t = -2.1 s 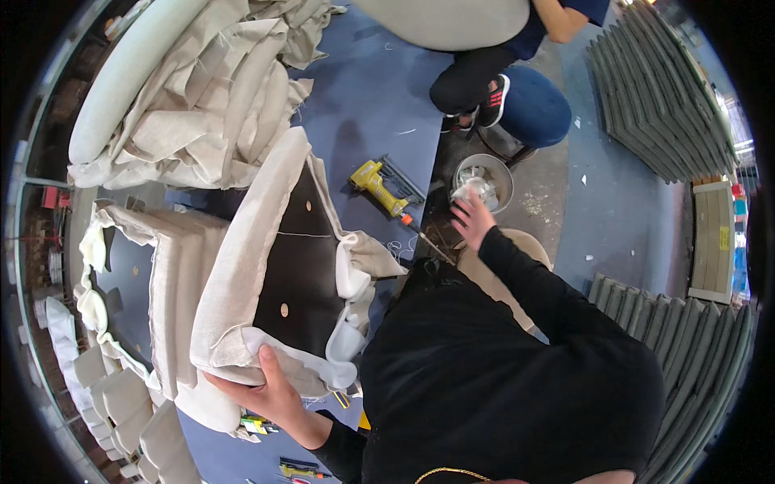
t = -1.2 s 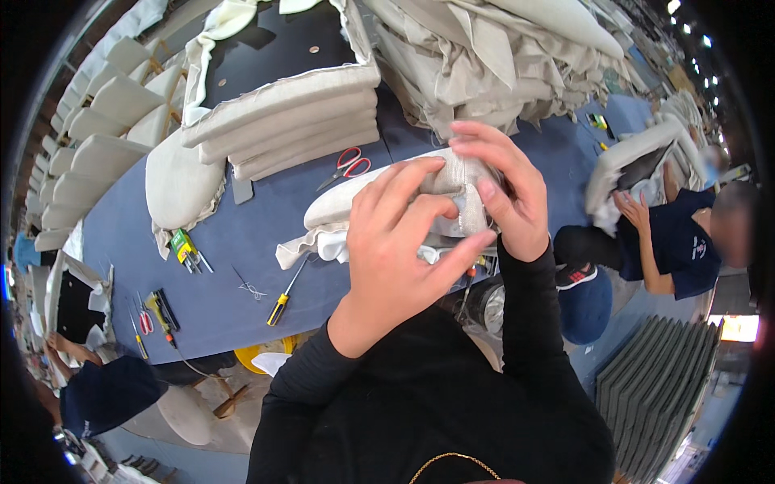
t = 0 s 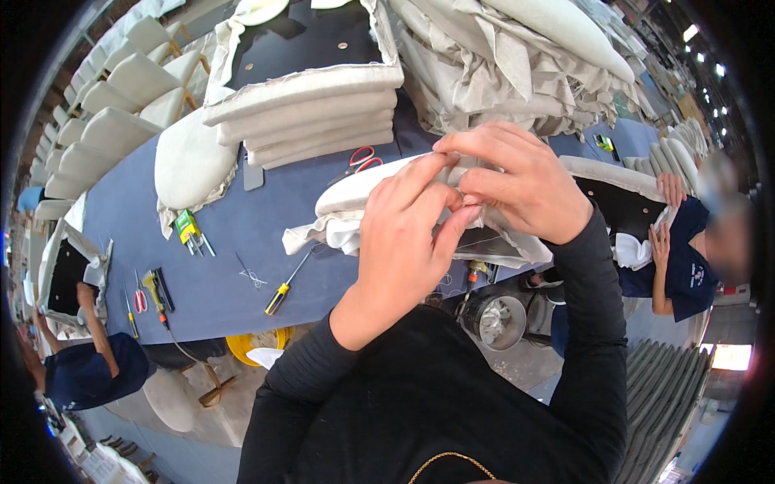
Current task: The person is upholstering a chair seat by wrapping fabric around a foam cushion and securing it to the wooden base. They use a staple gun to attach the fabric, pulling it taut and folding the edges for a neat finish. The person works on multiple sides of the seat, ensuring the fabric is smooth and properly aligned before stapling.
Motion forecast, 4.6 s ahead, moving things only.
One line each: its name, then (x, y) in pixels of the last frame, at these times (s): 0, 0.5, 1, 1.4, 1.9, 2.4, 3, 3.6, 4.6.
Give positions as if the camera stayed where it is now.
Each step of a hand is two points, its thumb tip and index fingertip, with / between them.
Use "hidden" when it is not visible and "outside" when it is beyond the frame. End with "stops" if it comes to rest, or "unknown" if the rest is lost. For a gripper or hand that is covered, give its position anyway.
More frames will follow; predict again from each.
beige fabric-covered seat cushion: (436, 212) (430, 201) (440, 190) (433, 183) (428, 185) (424, 198) (410, 205) (427, 204) (423, 201)
left hand: (475, 216)/(454, 201) (467, 188)/(449, 188) (442, 178)/(424, 178) (424, 173)/(408, 178) (413, 177)/(398, 183) (430, 189)/(417, 187) (446, 201)/(421, 186) (456, 227)/(435, 198) (421, 197)/(410, 197)
right hand: (469, 200)/(469, 181) (482, 145)/(464, 121) (451, 156)/(454, 117) (432, 160)/(441, 112) (434, 158)/(425, 114) (441, 167)/(431, 148) (441, 180)/(434, 168) (447, 179)/(451, 163) (420, 180)/(405, 136)

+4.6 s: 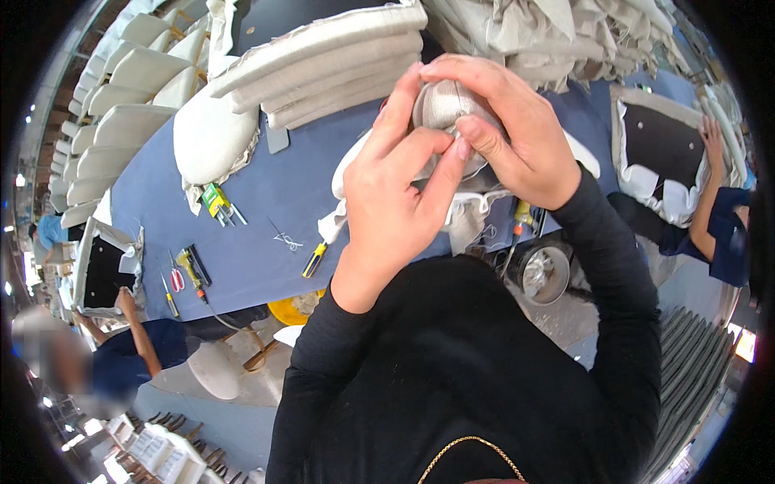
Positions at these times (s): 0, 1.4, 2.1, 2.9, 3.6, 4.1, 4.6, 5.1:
beige fabric-covered seat cushion: (460, 151) (451, 132) (442, 143) (407, 131) (432, 121) (420, 131) (409, 135) (420, 165)
yellow pneumatic staple gun: (527, 214) (527, 214) (526, 194) (525, 187) (450, 202) (439, 211) (460, 211) (543, 190)
left hand: (458, 147)/(444, 146) (420, 123)/(404, 137) (418, 136)/(381, 84) (356, 125)/(311, 71) (376, 139)/(352, 64) (366, 150)/(336, 80) (379, 179)/(308, 107) (386, 265)/(375, 230)
right hand: (454, 126)/(430, 74) (421, 116)/(418, 56) (438, 112)/(424, 65) (515, 213)/(534, 187) (433, 226)/(423, 188) (414, 233)/(408, 197) (439, 233)/(427, 209) (524, 195)/(547, 184)

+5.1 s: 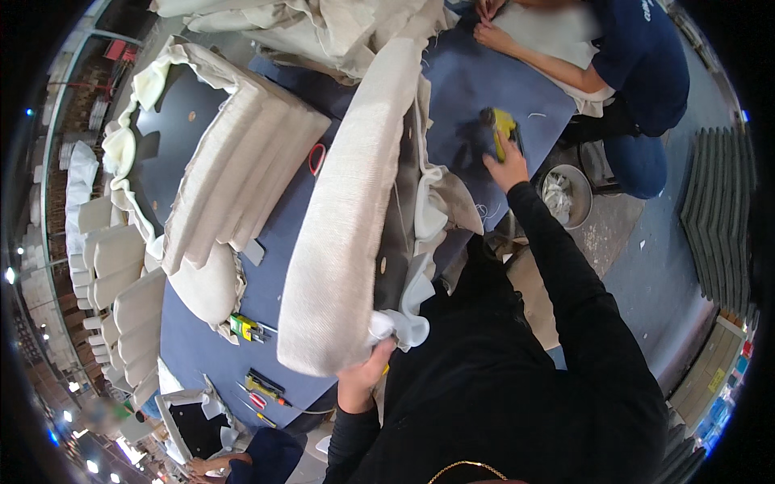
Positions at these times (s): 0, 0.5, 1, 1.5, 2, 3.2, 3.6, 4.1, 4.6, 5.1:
beige fabric-covered seat cushion: (357, 224) (480, 225) (428, 205) (429, 201) (423, 198) (394, 209) (340, 233) (318, 244) (315, 228) (321, 232)
yellow pneumatic staple gun: (501, 133) (500, 131) (500, 129) (500, 129) (500, 129) (500, 129) (500, 129) (504, 124) (505, 126) (482, 158)
left hand: (385, 334)/(359, 308) (380, 251)/(403, 248) (378, 274)/(345, 265) (348, 206)/(323, 206) (350, 210)/(326, 207) (337, 156)/(310, 128) (328, 282)/(288, 205) (293, 260)/(241, 196) (238, 134)/(239, 158) (286, 211)/(252, 141)
right hand: (486, 152)/(501, 125) (527, 115)/(520, 91) (503, 136)/(481, 146) (524, 174)/(510, 190) (510, 172)/(501, 196) (448, 304)/(450, 249) (431, 218)/(433, 203) (476, 147)/(498, 118) (488, 131)/(492, 125) (471, 166)/(484, 164)

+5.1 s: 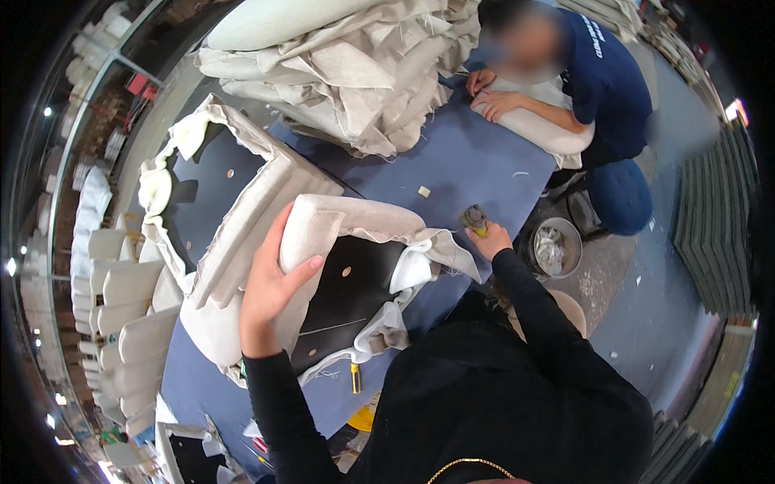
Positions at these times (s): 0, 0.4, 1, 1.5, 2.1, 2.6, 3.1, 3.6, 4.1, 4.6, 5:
beige fabric-covered seat cushion: (345, 278) (348, 312) (337, 330) (349, 330) (340, 332) (303, 324) (311, 304) (322, 303) (321, 304) (333, 289) (338, 284)
yellow pneumatic staple gun: (476, 223) (483, 233) (485, 230) (485, 226) (483, 228) (486, 230) (489, 237) (487, 234) (451, 221) (375, 210) (384, 200)
left hand: (321, 259)/(294, 203) (351, 357)/(307, 295) (331, 348)/(278, 290) (338, 346)/(279, 284) (330, 353)/(275, 296) (311, 336)/(258, 306) (308, 296)/(260, 269) (315, 296)/(265, 271) (258, 245)/(259, 238) (262, 207)/(263, 213) (315, 215)/(262, 172)
right hand: (467, 230)/(479, 227) (475, 239)/(490, 238) (479, 235)/(493, 234) (478, 235)/(493, 233) (478, 234)/(493, 230) (485, 239)/(495, 233) (497, 247)/(499, 231) (491, 246)/(497, 232) (452, 233)/(455, 225) (376, 234)/(367, 222) (380, 230)/(371, 213)

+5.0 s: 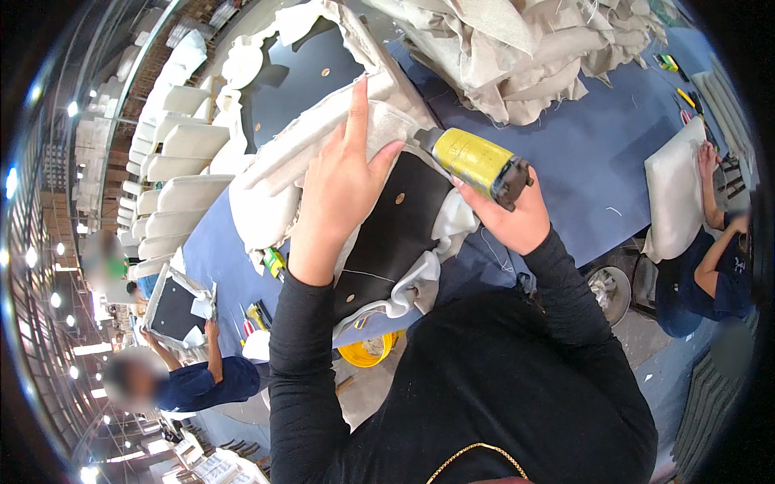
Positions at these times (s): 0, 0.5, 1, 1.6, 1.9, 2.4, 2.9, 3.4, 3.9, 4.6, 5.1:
beige fabric-covered seat cushion: (390, 224) (386, 216) (374, 218) (380, 217) (381, 215) (359, 217) (374, 217) (375, 217) (370, 221) (350, 224) (355, 289)
yellow pneumatic staple gun: (476, 163) (445, 172) (444, 158) (449, 162) (445, 168) (430, 176) (424, 187) (412, 207) (412, 211) (476, 187) (557, 207)
left hand: (397, 144)/(357, 79) (389, 155)/(347, 79) (345, 120)/(348, 108) (387, 150)/(381, 87) (382, 163)/(382, 91) (355, 160)/(347, 101) (374, 174)/(367, 104) (363, 190)/(362, 108) (360, 196)/(352, 116) (344, 206)/(306, 149) (358, 317)/(333, 264)
right hand: (458, 189)/(456, 168) (444, 202)/(445, 164) (438, 175)/(438, 140) (441, 182)/(436, 137) (441, 189)/(432, 140) (433, 199)/(420, 148) (431, 207)/(416, 158) (421, 227)/(404, 172) (422, 233)/(403, 178) (475, 205)/(476, 172) (524, 211)/(522, 200)

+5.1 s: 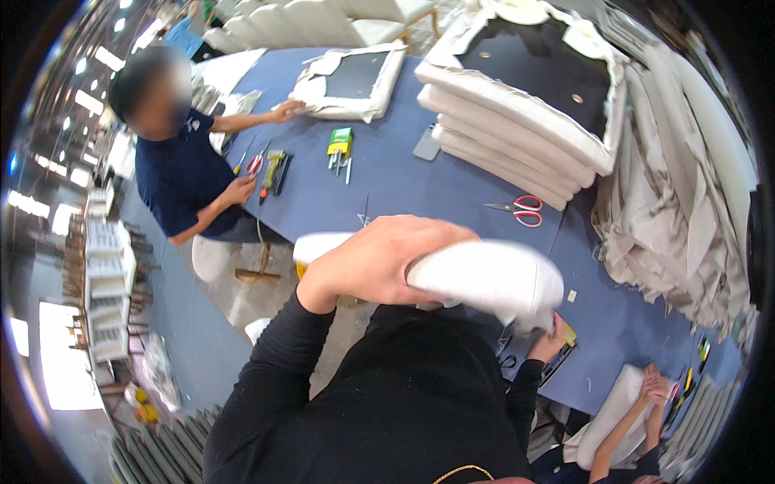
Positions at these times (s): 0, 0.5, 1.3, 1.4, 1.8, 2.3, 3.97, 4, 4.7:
beige fabric-covered seat cushion: (466, 276) (431, 292) (485, 281) (486, 278) (476, 275) (476, 273) (472, 276) (469, 274) (416, 226)
yellow pneumatic staple gun: (563, 342) (545, 346) stops
left hand: (438, 296)/(473, 238) (365, 261)/(384, 229) (366, 268)/(386, 269) (364, 276)/(385, 275) (397, 289)/(390, 272) (376, 281)/(386, 280) (407, 303)/(405, 308) (406, 303)/(404, 307) (379, 133)/(387, 129)
right hand: (545, 321)/(552, 312) (514, 302)/(499, 295) (518, 321)/(559, 327) (518, 318)/(561, 326) (517, 321)/(561, 328) (519, 319)/(562, 325) (558, 239)/(563, 251) (557, 238)/(562, 250) (482, 298)/(485, 285)

